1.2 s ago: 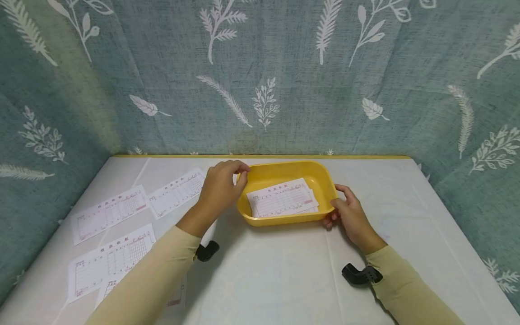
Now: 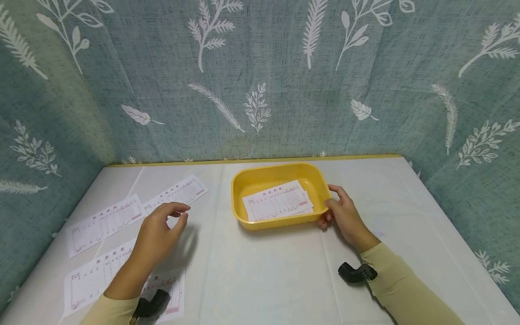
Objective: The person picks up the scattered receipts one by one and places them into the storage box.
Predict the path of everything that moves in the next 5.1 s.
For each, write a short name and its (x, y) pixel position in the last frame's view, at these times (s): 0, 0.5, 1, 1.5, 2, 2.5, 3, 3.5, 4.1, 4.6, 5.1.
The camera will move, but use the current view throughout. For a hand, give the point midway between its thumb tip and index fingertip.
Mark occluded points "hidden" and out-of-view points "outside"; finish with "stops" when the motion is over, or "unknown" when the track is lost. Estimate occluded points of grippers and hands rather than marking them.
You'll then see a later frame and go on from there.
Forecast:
left hand: (182, 212) (177, 204) (167, 193) (160, 192) (154, 197) (152, 202) (152, 204) (152, 204) (153, 203) (148, 198) (149, 199)

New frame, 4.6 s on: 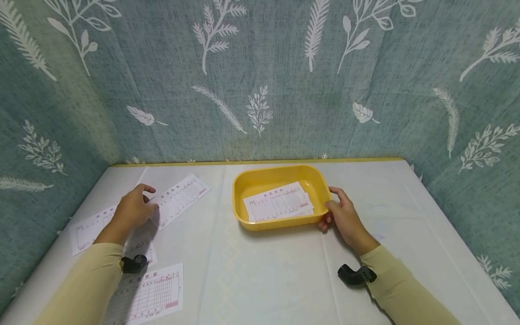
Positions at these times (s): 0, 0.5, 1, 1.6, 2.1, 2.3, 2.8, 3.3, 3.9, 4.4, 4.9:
white receipt with pink print: (177, 200) (175, 199) (176, 199) (187, 204) (193, 203) (191, 201) (199, 193) (216, 191) (237, 189) (250, 187) (264, 187)
left hand: (150, 198) (152, 198) (152, 197) (158, 196) (162, 190) (160, 188) (166, 183) (184, 181) (207, 178) (224, 175) (239, 174)

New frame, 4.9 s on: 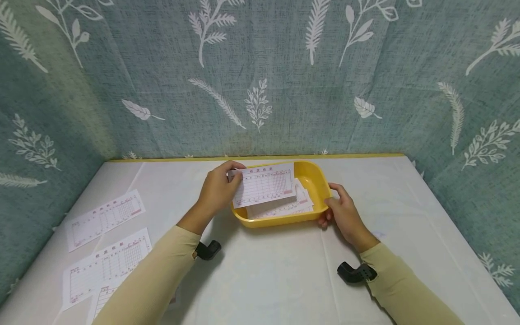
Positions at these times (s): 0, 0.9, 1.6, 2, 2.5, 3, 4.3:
white receipt with pink print: (262, 184) (268, 187) (270, 193) (272, 197) stops
left hand: (237, 170) (246, 174) (249, 181) stops

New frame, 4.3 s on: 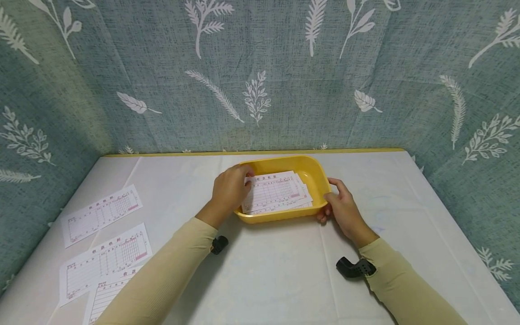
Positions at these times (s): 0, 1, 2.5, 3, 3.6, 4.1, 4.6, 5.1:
white receipt with pink grid: (105, 296) (105, 296) (105, 296) (105, 296) (105, 296) (136, 291) stops
left hand: (247, 180) (246, 180) (199, 204) (174, 246) (153, 266) stops

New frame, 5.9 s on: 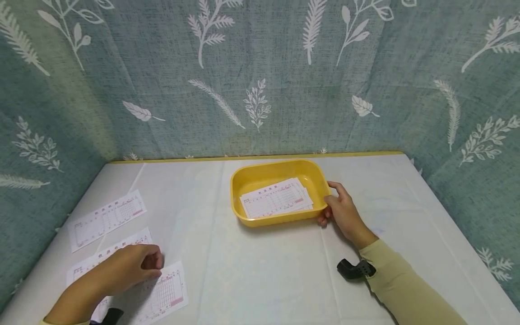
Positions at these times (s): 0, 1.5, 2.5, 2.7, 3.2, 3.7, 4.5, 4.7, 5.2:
white receipt with pink grid: (146, 297) (175, 268) (210, 250) (219, 244) (238, 234) (249, 223) (259, 201) (259, 198) (264, 191)
left hand: (155, 271) (182, 242) (216, 223) (224, 218) (241, 210) (249, 199) (258, 178) (258, 173) (261, 169)

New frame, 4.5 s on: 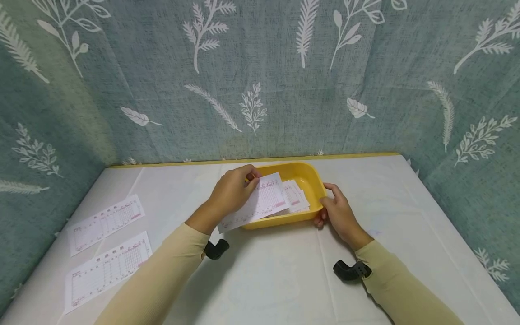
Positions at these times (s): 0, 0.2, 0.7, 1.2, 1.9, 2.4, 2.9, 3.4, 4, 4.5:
white receipt with pink grid: (253, 202) (252, 199) (257, 192) (266, 190) (266, 195) (266, 196) (267, 203) stops
left hand: (253, 180) (253, 175) (256, 171) (266, 168) (269, 178) (267, 179) (268, 184) (268, 186) (269, 179) (258, 177)

